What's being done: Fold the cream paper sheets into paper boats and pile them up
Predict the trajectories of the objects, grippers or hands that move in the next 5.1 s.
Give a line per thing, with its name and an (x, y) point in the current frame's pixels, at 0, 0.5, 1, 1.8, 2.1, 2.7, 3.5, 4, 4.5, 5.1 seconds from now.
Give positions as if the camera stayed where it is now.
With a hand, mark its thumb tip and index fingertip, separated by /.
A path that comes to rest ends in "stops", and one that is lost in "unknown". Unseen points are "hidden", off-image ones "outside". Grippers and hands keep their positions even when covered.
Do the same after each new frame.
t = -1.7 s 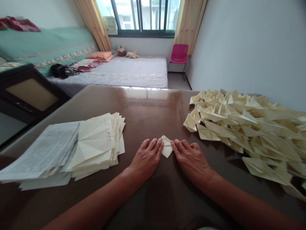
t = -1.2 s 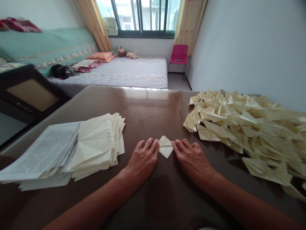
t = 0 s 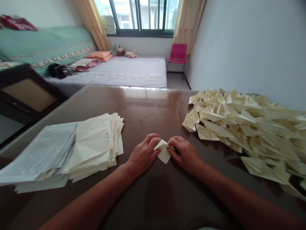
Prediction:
cream paper folded into a boat: (163, 151) (166, 148) (166, 146) (162, 147) (162, 146) (162, 145) (163, 146) (163, 147) (162, 145) (165, 144)
left hand: (159, 149)/(161, 142) (161, 147)/(159, 145) (161, 150)/(164, 141) (158, 145)/(161, 144) (157, 144)/(160, 139) (158, 154)/(161, 149) (156, 156)/(160, 149) (155, 155)/(159, 147) (157, 149)/(161, 139) (159, 148)/(161, 136)
right hand: (169, 149)/(169, 149) (169, 147)/(171, 135) (172, 148)/(169, 146) (168, 148)/(165, 144) (168, 147)/(165, 142) (170, 156)/(163, 146) (174, 159)/(166, 150) (177, 162)/(172, 158) (169, 149)/(168, 146) (171, 145)/(170, 150)

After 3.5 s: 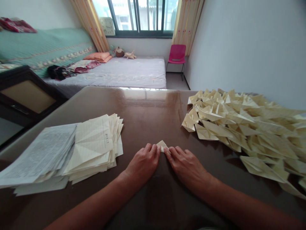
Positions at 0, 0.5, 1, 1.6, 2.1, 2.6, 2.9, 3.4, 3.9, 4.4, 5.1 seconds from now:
left hand: (155, 157)/(160, 149) (155, 155)/(159, 148) (157, 149)/(161, 139) (158, 148)/(161, 137) (162, 148)/(163, 138) (163, 152)/(168, 144) (163, 153)/(169, 142) (162, 154)/(169, 137) (159, 155)/(167, 139) (159, 149)/(162, 149) (164, 154)/(162, 154)
right hand: (174, 159)/(165, 150) (177, 162)/(171, 158) (169, 150)/(168, 146) (171, 145)/(170, 150) (169, 146)/(164, 141) (164, 154)/(162, 143) (166, 155)/(162, 146) (168, 152)/(163, 146) (170, 153)/(165, 145) (170, 148)/(166, 148) (167, 152)/(167, 150)

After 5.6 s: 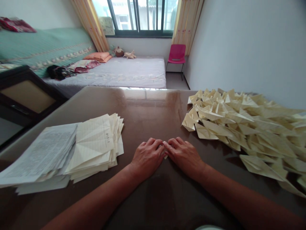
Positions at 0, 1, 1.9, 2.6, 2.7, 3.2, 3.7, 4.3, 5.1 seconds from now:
cream paper folded into a boat: (165, 153) (164, 149) (164, 148) (164, 149) (163, 149) (164, 148) (165, 149) (162, 159) (165, 153)
left hand: (166, 154)/(165, 149) (164, 165)/(164, 163) (162, 158)/(162, 157) (163, 156)/(160, 158) (164, 159)/(161, 160) (164, 160)/(162, 162) (162, 153)/(161, 152) (162, 155)/(162, 147) (162, 151)/(167, 146)
right hand: (167, 153)/(164, 143) (169, 164)/(165, 161) (169, 153)/(165, 151) (169, 154)/(167, 155) (167, 157)/(168, 158) (166, 158)/(169, 161) (167, 152)/(165, 144) (168, 154)/(163, 146) (169, 151)/(166, 153)

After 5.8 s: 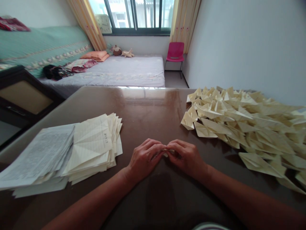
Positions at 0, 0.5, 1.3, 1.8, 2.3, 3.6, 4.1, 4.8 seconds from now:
cream paper folded into a boat: (165, 153) (165, 154) (164, 135) (164, 142) (165, 140) (165, 145) (164, 144) (161, 137)
left hand: (163, 153)/(167, 148) (163, 155)/(164, 154) (149, 135)/(146, 135) (161, 150)/(158, 149) (159, 142)/(155, 145) (160, 147)/(156, 151) (157, 145)/(156, 146) (152, 138)/(155, 140)
right hand: (168, 152)/(166, 151) (168, 155)/(166, 153) (182, 132)/(178, 133) (177, 139)/(175, 139) (178, 134)/(177, 136) (169, 147)/(167, 147) (171, 143)/(167, 146) (171, 138)/(171, 134)

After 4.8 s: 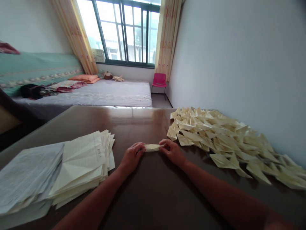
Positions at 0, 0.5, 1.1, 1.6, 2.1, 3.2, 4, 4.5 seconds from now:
cream paper folded into a boat: (152, 148) (154, 149) (244, 158) hidden hidden hidden hidden hidden
creased cream paper sheet: (80, 161) (80, 161) (80, 161) (80, 161) hidden (146, 154) (152, 160) (158, 147)
creased cream paper sheet: hidden hidden hidden hidden hidden hidden (149, 148) (119, 145)
left hand: (145, 149)/(147, 151) (149, 152)/(152, 152) (150, 155)/(151, 153) (128, 160)/(131, 155) unknown
right hand: (161, 148)/(160, 145) (159, 150)/(157, 151) (242, 155)/(237, 155) (208, 168)/(204, 165) (157, 178)/(155, 177) (164, 164)/(158, 162) (166, 160)/(170, 158) (168, 155)/(171, 152)

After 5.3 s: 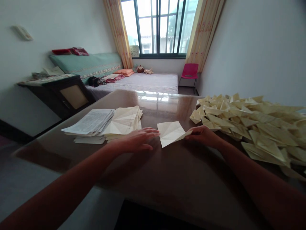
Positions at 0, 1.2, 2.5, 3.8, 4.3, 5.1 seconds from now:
left hand: (150, 146)/(159, 135) (163, 134)/(165, 130) (167, 139)/(168, 137) (165, 145)/(168, 146) (162, 142)/(165, 141) (169, 151)/(172, 140)
right hand: (186, 139)/(185, 139) (181, 131)/(178, 131) (182, 139)/(185, 138) (183, 140)/(179, 141) (177, 131)/(177, 126) (176, 132)/(176, 126)

